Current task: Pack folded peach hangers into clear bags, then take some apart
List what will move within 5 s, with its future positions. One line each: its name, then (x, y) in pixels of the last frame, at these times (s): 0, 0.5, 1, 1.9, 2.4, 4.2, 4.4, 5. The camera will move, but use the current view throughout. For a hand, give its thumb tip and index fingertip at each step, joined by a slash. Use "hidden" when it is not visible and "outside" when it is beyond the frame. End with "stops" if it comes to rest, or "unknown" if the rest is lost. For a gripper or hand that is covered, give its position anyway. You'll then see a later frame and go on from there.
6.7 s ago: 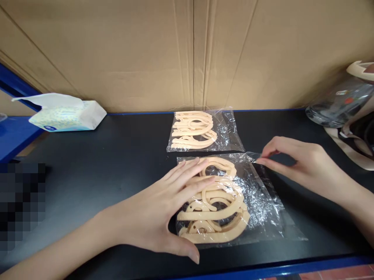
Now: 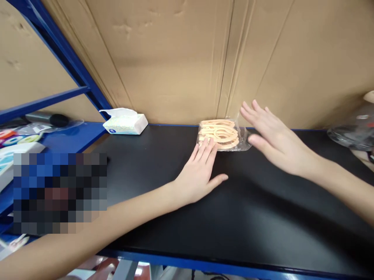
clear plastic bag: (223, 135) (223, 135) (223, 135) (223, 135) (224, 134) (270, 116) (312, 135) (268, 146)
clear plastic bag: (222, 131) (222, 131) (222, 131) (222, 131) (222, 131) (222, 131) (222, 131) (214, 137)
bunch of folded peach hangers: (220, 130) (220, 130) (220, 130) (220, 130) (220, 130) (220, 130) (220, 130) (213, 136)
left hand: (228, 175)/(217, 145) (226, 205)/(216, 171) (226, 203)/(215, 170) (220, 162)/(201, 138) (196, 120)/(196, 124) (213, 88)/(219, 80) (252, 113)/(253, 106) (212, 129)/(200, 122)
right hand: (244, 139)/(235, 110) (250, 199)/(239, 170) (248, 199)/(238, 171) (246, 197)/(230, 186) (239, 128)/(237, 129) (321, 113)/(279, 134) (339, 100)/(303, 115) (317, 125)/(319, 120)

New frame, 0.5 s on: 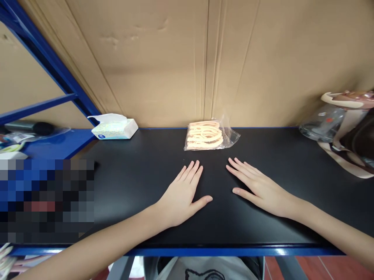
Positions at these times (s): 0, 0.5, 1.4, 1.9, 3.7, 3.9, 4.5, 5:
clear plastic bag: (210, 135) (210, 135) (210, 135) (211, 134) (242, 116) (277, 130) (247, 143) (274, 132)
left hand: (212, 198)/(203, 168) (212, 196)/(203, 167) (205, 159)/(189, 139) (184, 123)/(184, 127) (192, 94)/(197, 87) (229, 114)/(231, 108) (199, 130)/(189, 125) (197, 128)/(194, 126)
right hand: (233, 191)/(224, 166) (232, 191)/(223, 167) (228, 188)/(215, 180) (223, 128)/(222, 129) (278, 112)/(252, 131) (294, 101)/(272, 114) (282, 122)/(284, 118) (270, 127)/(274, 130)

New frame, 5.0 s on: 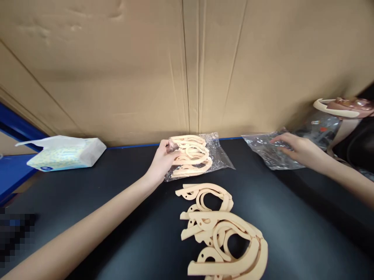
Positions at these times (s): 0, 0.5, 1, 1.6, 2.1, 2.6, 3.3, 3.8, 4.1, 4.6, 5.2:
clear plastic bag: (273, 150) (298, 160) (298, 160) (298, 160) (298, 160) (298, 160) (298, 160) (298, 160) (298, 160) hidden hidden
clear plastic bag: (198, 156) (207, 171) (208, 201) (137, 124) (266, 145) (281, 149) stops
bunch of folded peach hangers: (191, 156) (203, 168) (206, 195) (209, 207) (210, 210) (205, 218) stops
peach folding hanger: hidden hidden hidden (167, 176) (179, 182) (179, 182) (173, 163) (169, 151) (173, 123) (231, 133) (244, 132)
peach hanger end piece: hidden hidden hidden hidden hidden hidden hidden hidden hidden (172, 148) (165, 158)
left hand: (183, 149)/(179, 145) (195, 162)/(179, 144) (184, 174)/(179, 161) (104, 106)/(109, 73) (244, 129)/(241, 120) (179, 164)/(167, 161) (187, 129)/(190, 130) (181, 129)/(188, 122) (172, 104)/(183, 92) (180, 128)/(182, 141) (174, 142)/(172, 140)
right hand: (269, 145)/(272, 146) (225, 157)/(218, 146) (217, 186)/(214, 165) (224, 198)/(220, 178) (230, 202)/(222, 185) (261, 159)/(260, 154) (187, 141)/(185, 140) (179, 134)/(176, 131) (172, 118)/(176, 121) (202, 129)/(196, 132) (224, 103)/(222, 111)

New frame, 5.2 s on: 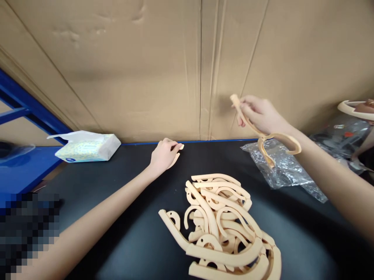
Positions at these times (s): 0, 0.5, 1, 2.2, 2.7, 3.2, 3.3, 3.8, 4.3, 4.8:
clear plastic bag: (286, 165) (286, 165) (289, 163) (307, 153) stops
peach folding hanger: (260, 134) (195, 126) (194, 133) (202, 146) (199, 143) (214, 146) (215, 145) (222, 126) (231, 130) (228, 140)
left hand: (184, 140)/(182, 139) (201, 139)/(202, 137) (195, 136)/(199, 136) (200, 142)/(196, 155) (199, 138)/(194, 152) (212, 150)/(218, 153) (211, 148)/(218, 148) (204, 135)/(208, 126) (213, 136)/(211, 148) (210, 142)/(209, 150)
right hand: (237, 103)/(234, 110) (230, 134)/(239, 123) (253, 161)/(242, 159) (219, 146)/(214, 141) (222, 140)/(211, 137) (221, 142)/(224, 143) (221, 131)/(219, 145) (226, 132)/(222, 130) (225, 139)/(224, 134) (222, 139)/(223, 146)

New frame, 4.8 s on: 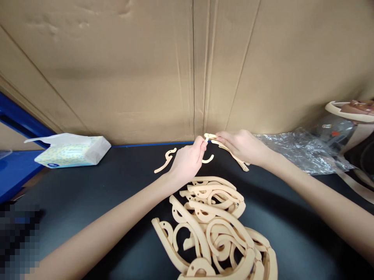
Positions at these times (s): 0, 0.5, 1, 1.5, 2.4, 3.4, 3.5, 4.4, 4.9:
peach folding hanger: (222, 142) (225, 133) (212, 130) (211, 130) (246, 135) (231, 154) (231, 154) hidden hidden
peach folding hanger: hidden hidden hidden hidden (215, 182) (215, 182) (215, 182) (231, 156) (243, 170)
peach hanger end piece: hidden hidden hidden (196, 155) (179, 161) (174, 150) (171, 158) stops
peach hanger end piece: hidden hidden hidden hidden hidden hidden hidden (202, 157) (196, 163)
left hand: (205, 144)/(203, 152) (204, 142)/(201, 149) (200, 134)/(197, 136) (200, 136)/(204, 140) (183, 149)/(179, 154) (175, 161)/(175, 159) (186, 167)/(185, 162) (203, 133)/(204, 141) (205, 134)/(200, 149)
right hand: (217, 140)/(218, 147) (229, 121)/(229, 122) (223, 130)/(239, 136) (223, 134)/(220, 131) (248, 129)/(244, 130) (233, 158)/(233, 158) (231, 159)/(231, 158) (219, 137)/(217, 142) (214, 137)/(212, 142)

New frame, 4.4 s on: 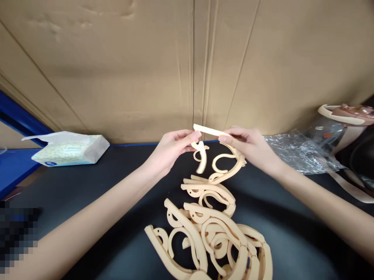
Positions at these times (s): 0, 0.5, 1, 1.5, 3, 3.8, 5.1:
peach folding hanger: (229, 156) (240, 169) (231, 145) (190, 141) (197, 158) (250, 149) (209, 138)
peach hanger end piece: (201, 156) (195, 161) (170, 150) hidden hidden (170, 149) (170, 149)
left hand: (202, 133)/(203, 141) (204, 133)/(199, 148) (178, 130)/(178, 140) (188, 135)/(197, 139) (194, 147)/(194, 139) (210, 145)/(210, 154) (199, 142)/(200, 150)
right hand: (218, 137)/(215, 142) (213, 137)/(211, 142) (234, 111)/(235, 116) (219, 137)/(227, 137) (202, 145)/(203, 160) (226, 123)/(223, 133) (214, 141)/(209, 139)

